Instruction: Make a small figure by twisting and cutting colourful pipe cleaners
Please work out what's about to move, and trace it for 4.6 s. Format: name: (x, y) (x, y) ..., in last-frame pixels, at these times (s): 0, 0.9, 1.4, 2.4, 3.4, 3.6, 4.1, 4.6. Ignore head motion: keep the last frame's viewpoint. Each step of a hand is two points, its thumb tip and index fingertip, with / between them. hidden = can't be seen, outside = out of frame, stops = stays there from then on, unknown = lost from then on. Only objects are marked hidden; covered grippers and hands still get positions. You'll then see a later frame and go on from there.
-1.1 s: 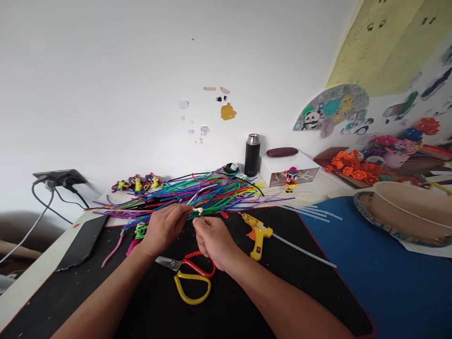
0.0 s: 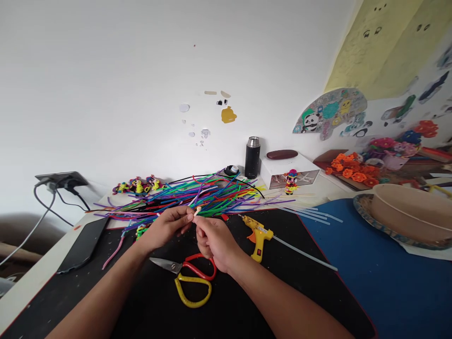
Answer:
scissors with red and yellow handles: (188, 275) (188, 275) (188, 275) (178, 276) (174, 268) (189, 238) (196, 229) (192, 236)
pinkish-red lighter: (193, 229) (187, 244) (178, 251) stops
small beige pipe cleaner piece: (198, 210) (181, 193) (180, 202) (175, 202) (174, 180) (165, 178) (171, 185) (175, 192)
left hand: (196, 215)/(191, 225) (180, 198)/(176, 211) (179, 207)/(175, 218) (177, 207)/(174, 218) (172, 188)/(168, 198) (162, 188)/(158, 197) (164, 195)/(164, 201) (173, 199)/(167, 208)
right hand: (193, 215)/(204, 233) (175, 250)/(185, 252) (187, 234)/(186, 233) (184, 280)/(182, 272) (164, 277)/(169, 265) (176, 233)/(178, 237) (201, 213)/(186, 223) (182, 230)/(183, 230)

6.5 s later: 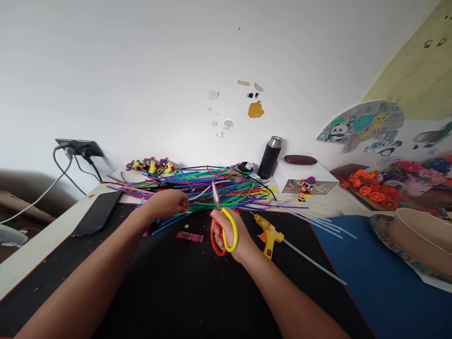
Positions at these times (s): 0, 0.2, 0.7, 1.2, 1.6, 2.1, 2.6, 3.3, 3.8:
scissors with red and yellow handles: (221, 219) (220, 219) (209, 230) (188, 267) (186, 267) (189, 265) (199, 270) stops
small beige pipe cleaner piece: (186, 227) (186, 227) (190, 215) (193, 204) (205, 210) (211, 204) (210, 197) (218, 203) (218, 203)
left hand: (183, 208)/(184, 210) (184, 212)/(187, 213) (184, 222)/(184, 226) (193, 205)/(192, 203) (206, 214)/(203, 214) (214, 204)/(210, 206) (210, 196)/(207, 198) (219, 204)/(217, 203) (220, 206)/(217, 208)
right hand: (209, 211)/(214, 220) (209, 210)/(215, 220) (192, 230)/(200, 230) (188, 275)/(193, 261) (191, 271)/(192, 261) (194, 269)/(193, 260) (198, 231)/(195, 232) (219, 205)/(217, 203) (219, 204)/(219, 210)

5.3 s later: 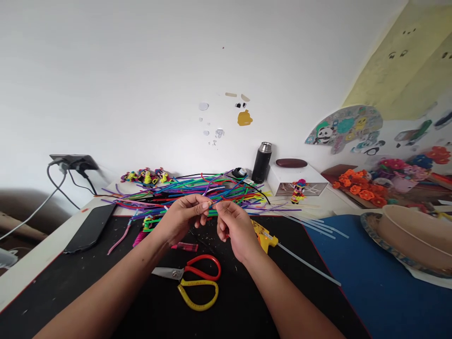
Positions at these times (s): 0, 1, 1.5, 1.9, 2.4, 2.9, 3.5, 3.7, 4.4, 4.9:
left hand: (212, 205)/(210, 207) (214, 210)/(209, 214) (215, 212)/(210, 216) (216, 215)/(213, 217) (214, 231)/(215, 236) (213, 229)/(215, 230) (213, 226)/(214, 230) (213, 224)/(214, 229) (219, 227)/(217, 231) (220, 230)/(220, 230)

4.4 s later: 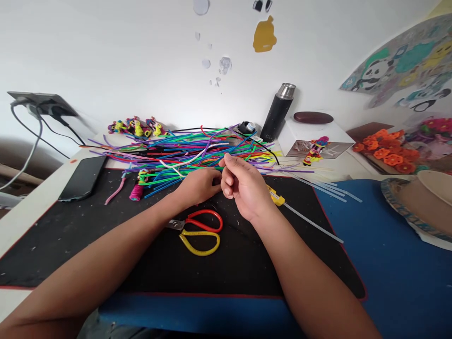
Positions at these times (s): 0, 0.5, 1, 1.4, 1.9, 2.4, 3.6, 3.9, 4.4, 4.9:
left hand: (221, 185)/(219, 188) (222, 188)/(222, 188) (216, 183)/(217, 183) (218, 189)/(217, 189) (218, 188)/(219, 190) (216, 188)/(220, 188) (214, 184)/(212, 186) (211, 185)/(216, 187) (206, 179)/(214, 181) (214, 183)/(219, 186)
right hand: (225, 151)/(221, 166) (225, 150)/(220, 167) (229, 147)/(226, 164) (228, 147)/(227, 164) (222, 151)/(223, 167) (221, 153)/(223, 168) (215, 158)/(216, 173) (213, 159)/(215, 173) (212, 160)/(214, 174) (214, 157)/(217, 172)

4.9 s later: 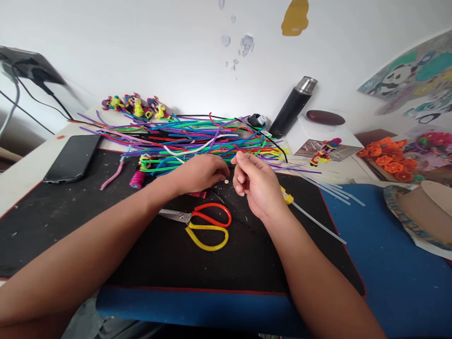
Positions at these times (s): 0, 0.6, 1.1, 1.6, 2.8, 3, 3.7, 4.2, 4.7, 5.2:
small beige pipe cleaner piece: hidden (228, 152) (236, 150) (238, 151) (236, 151) (235, 150) (237, 150) (235, 150) (236, 153) (232, 153)
left hand: (223, 176)/(227, 180) (233, 154)/(228, 155) (238, 147)/(235, 149) (237, 149)/(232, 152) (243, 148)/(231, 166) (244, 149)/(236, 167) (245, 147)/(233, 164) (244, 153)/(233, 163) (245, 157)/(231, 160) (239, 159)/(230, 159)
right hand: (237, 148)/(234, 164) (240, 148)/(235, 163) (244, 146)/(239, 162) (243, 148)/(236, 163) (237, 153)/(236, 158) stops

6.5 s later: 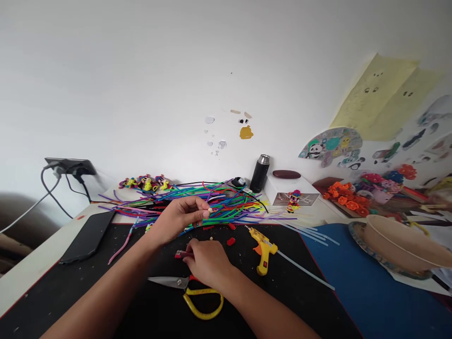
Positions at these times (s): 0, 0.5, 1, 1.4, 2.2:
pinkish-red lighter: (182, 254) (209, 238) (217, 242) (218, 226) (214, 228)
small beige pipe cleaner piece: (210, 210) (204, 202) (212, 211) (211, 208) (213, 213)
left hand: (213, 213)/(208, 213) (205, 205)/(201, 207) (215, 212)/(211, 215) (212, 210)/(209, 212) (215, 214)/(211, 216)
right hand: (185, 259)/(188, 253) (202, 236)/(208, 237) (207, 232)/(207, 234) (214, 219)/(212, 235) (208, 227)/(218, 244)

